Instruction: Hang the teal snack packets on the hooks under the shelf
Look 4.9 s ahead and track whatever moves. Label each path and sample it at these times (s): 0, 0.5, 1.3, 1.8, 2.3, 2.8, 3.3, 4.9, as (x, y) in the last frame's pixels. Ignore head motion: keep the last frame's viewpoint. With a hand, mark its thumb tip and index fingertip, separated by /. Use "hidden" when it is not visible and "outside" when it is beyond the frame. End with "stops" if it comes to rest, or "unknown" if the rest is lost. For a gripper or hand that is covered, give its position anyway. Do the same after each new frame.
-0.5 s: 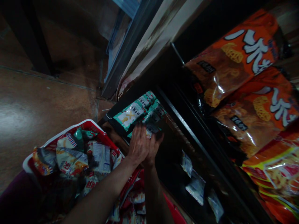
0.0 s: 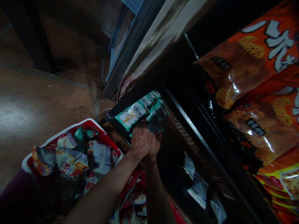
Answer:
teal and white snack packet: (152, 128) (152, 126) (152, 127) (148, 131) (145, 133) stops
left hand: (149, 132)/(147, 120) (150, 130)/(146, 118) (151, 131)/(147, 120) (137, 133)/(136, 123) (130, 129)/(128, 120) (129, 130)/(129, 123) (134, 165)/(141, 160) (90, 165)/(97, 148)

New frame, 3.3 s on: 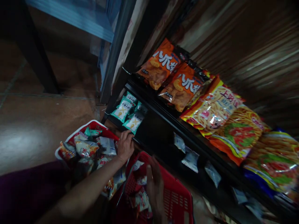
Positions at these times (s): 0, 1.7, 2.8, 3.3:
left hand: (130, 141)/(134, 137) (101, 145)/(103, 134) (117, 167)/(119, 156) (112, 174)/(118, 157)
right hand: (148, 166)/(148, 158) (139, 181)/(137, 169) (125, 169)/(124, 162) (124, 169)/(123, 161)

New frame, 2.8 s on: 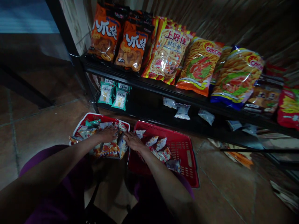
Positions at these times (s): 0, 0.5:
left hand: (117, 137)/(118, 131) (116, 143)/(118, 132)

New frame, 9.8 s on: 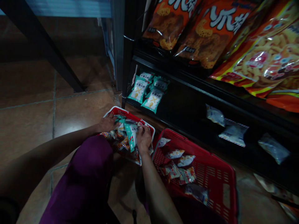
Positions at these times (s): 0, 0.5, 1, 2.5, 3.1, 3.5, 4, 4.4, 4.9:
teal and white snack packet: (132, 134) (132, 131) (143, 133) (174, 141) (177, 142) (180, 147) (172, 130) (172, 126) (178, 131)
right hand: (141, 129)/(140, 127) (131, 139)/(137, 128) (142, 140)/(151, 127) (193, 136)/(190, 135) (197, 136)/(193, 136) (205, 137)/(197, 139) (189, 142)/(185, 132) (183, 144)/(184, 130) (192, 139)/(186, 136)

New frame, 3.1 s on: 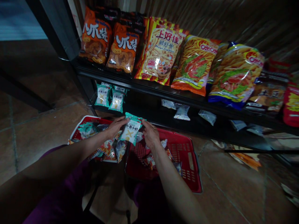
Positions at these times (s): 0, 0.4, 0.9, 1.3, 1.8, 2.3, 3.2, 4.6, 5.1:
teal and white snack packet: (131, 129) (133, 132) (128, 121) (126, 118) (131, 121) (130, 120) (130, 119) (130, 121) (128, 122)
left hand: (130, 120)/(131, 120) (130, 120)/(131, 122) (121, 112)/(124, 113) (119, 110)/(123, 112) (123, 112)/(120, 113) (122, 112)/(118, 113) (122, 113)/(117, 113) (121, 113)/(119, 113) (121, 110)/(124, 115)
right hand: (142, 120)/(142, 121) (145, 119)/(144, 122) (136, 126)/(137, 120) (132, 129)/(136, 119) (139, 123)/(139, 123) (135, 127)/(138, 126) (137, 126)/(140, 127) (137, 128)/(141, 128) (130, 136)/(126, 136)

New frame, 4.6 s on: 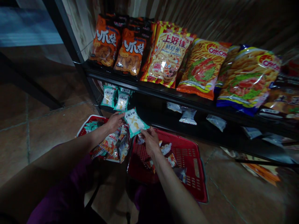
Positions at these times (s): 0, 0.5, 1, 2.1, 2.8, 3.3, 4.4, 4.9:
left hand: (126, 114)/(124, 114) (126, 111)/(129, 116) (128, 113)/(129, 117) (122, 110)/(124, 112) (122, 110)/(124, 112) (122, 112)/(122, 113) (122, 110)/(125, 114) (125, 113)/(128, 116)
right hand: (141, 129)/(145, 130) (134, 137)/(130, 137) (129, 139)/(127, 141) (135, 129)/(137, 135) (131, 132)/(135, 133) (131, 132)/(135, 134) (133, 132)/(136, 135) (134, 131)/(137, 134)

